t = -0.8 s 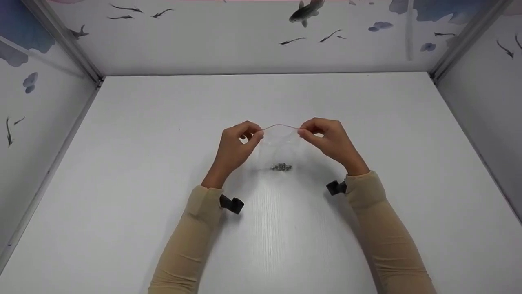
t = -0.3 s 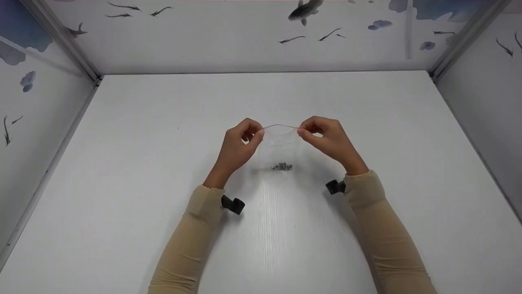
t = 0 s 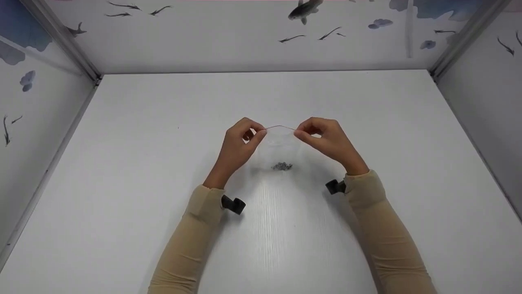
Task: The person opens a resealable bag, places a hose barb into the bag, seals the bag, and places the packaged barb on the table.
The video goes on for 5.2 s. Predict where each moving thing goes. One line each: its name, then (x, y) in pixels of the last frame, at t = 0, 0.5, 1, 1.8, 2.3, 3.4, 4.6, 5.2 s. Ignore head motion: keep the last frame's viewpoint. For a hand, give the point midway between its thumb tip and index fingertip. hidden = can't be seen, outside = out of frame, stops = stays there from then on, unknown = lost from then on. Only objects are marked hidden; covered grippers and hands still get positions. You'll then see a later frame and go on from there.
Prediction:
right hand: (299, 136) (299, 137) (296, 139) (297, 141) (294, 143) (285, 141) (299, 144) (301, 134)

